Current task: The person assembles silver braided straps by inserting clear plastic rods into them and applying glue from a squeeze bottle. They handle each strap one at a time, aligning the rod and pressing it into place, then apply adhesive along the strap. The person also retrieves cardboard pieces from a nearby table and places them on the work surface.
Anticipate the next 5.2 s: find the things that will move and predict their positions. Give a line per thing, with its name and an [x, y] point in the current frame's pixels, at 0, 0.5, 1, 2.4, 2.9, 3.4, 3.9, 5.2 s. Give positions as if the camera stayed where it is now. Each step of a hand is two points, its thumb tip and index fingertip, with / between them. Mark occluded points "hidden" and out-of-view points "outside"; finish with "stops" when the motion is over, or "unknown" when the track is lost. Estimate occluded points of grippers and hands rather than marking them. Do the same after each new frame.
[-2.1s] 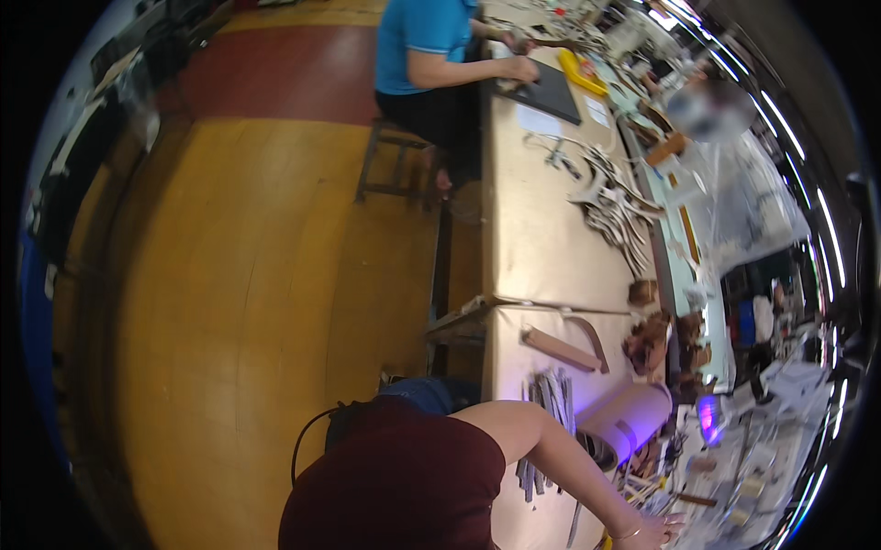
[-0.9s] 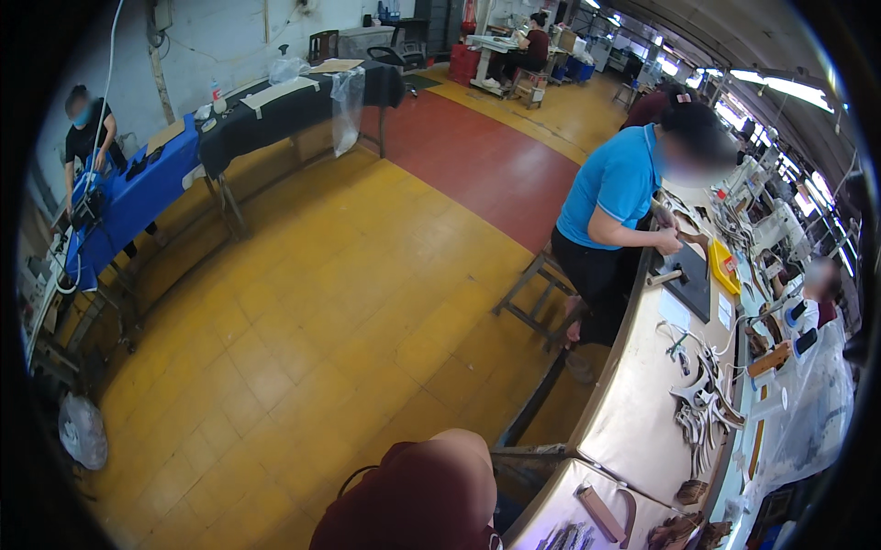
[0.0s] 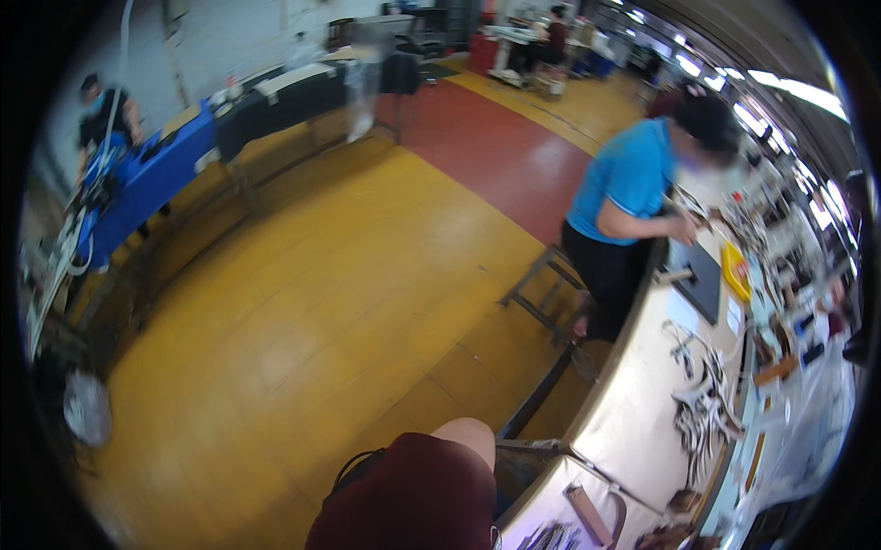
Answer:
glue squeeze bottle with red label: hidden hidden outside outside [160, 500] [118, 400] [202, 273] [342, 104]
left hand: outside outside outside outside outside outside [255, 513]/[257, 518] [233, 252]/[235, 256]

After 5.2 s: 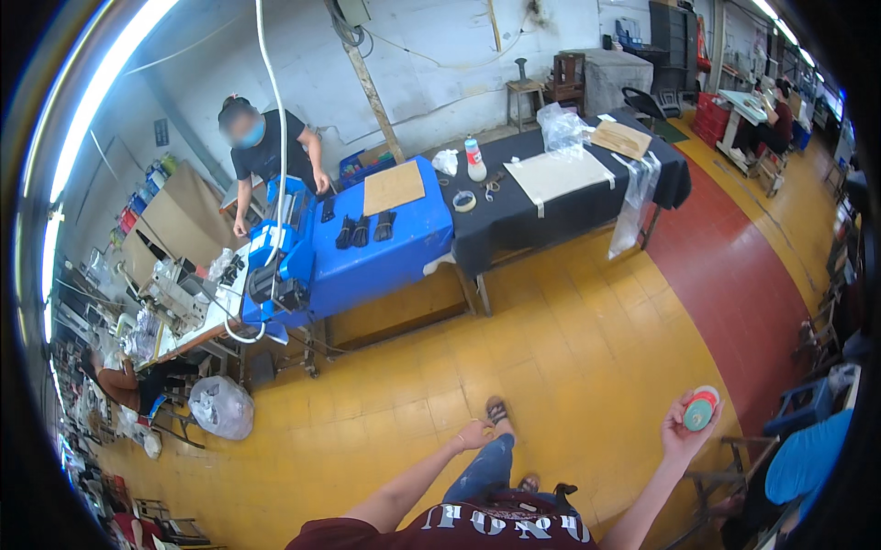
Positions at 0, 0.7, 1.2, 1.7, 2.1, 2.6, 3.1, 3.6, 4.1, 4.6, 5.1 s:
glue squeeze bottle with red label: [701, 408] [598, 195] [526, 147] [520, 138] [504, 127] [441, 166] [381, 395] outside outside hidden hidden
brown cardboard sheet: [394, 187] [394, 187] [394, 187] [391, 190] [373, 124] [412, 279] outside outside hidden hidden hidden
left hand: [494, 430]/[490, 422] [427, 203]/[408, 196] [420, 204]/[401, 203] [426, 207]/[412, 197] [358, 150]/[350, 140] [416, 334]/[406, 343] outside outside unknown
right hand: [721, 400]/[698, 392] [616, 182]/[585, 184] [533, 132]/[517, 151] [525, 125]/[509, 141] [508, 113]/[493, 129] [435, 156]/[421, 177] [362, 379]/[365, 419] outside unknown

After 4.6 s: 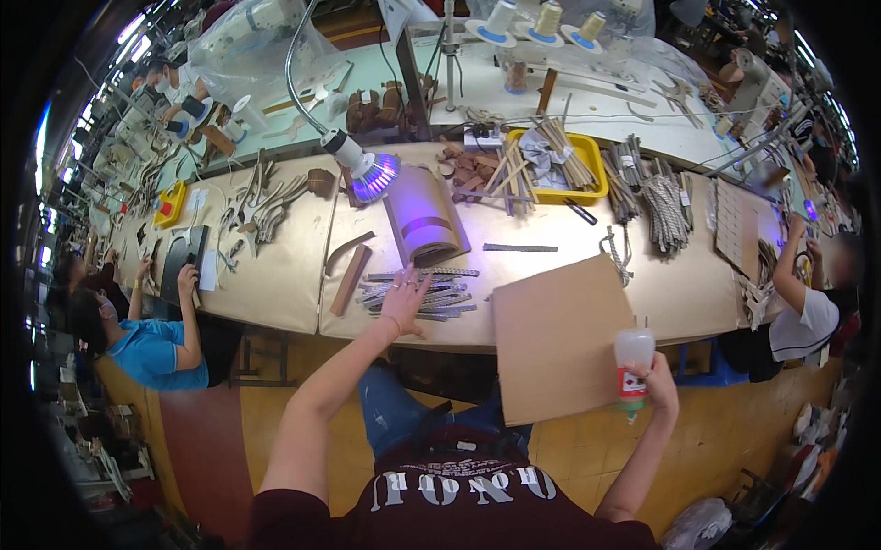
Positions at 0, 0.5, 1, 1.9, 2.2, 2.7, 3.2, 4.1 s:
glue squeeze bottle with red label: [633, 368] [702, 361] [652, 369] [581, 375] [572, 374] [570, 369] [570, 366] [584, 363]
brown cardboard sheet: [564, 340] [647, 272] [603, 298] [522, 328] [515, 322] [520, 322] [517, 315] [524, 316]
bunch of silver braided straps: [420, 294] [421, 293] [420, 303] [574, 229] [576, 228] [547, 284] [566, 225] [553, 225]
left hand: [426, 334]/[429, 275] [420, 330]/[417, 273] [418, 330]/[420, 297] [560, 248]/[559, 225] [563, 240]/[565, 219] [544, 300]/[546, 280] [558, 237]/[569, 214] [532, 271]/[530, 266]
right hand: [629, 365]/[629, 361] [714, 361]/[710, 340] [656, 381]/[663, 359] [574, 375]/[579, 362] [565, 371]/[568, 363] [566, 364]/[568, 358] [566, 364]/[568, 357] [585, 359]/[593, 345]

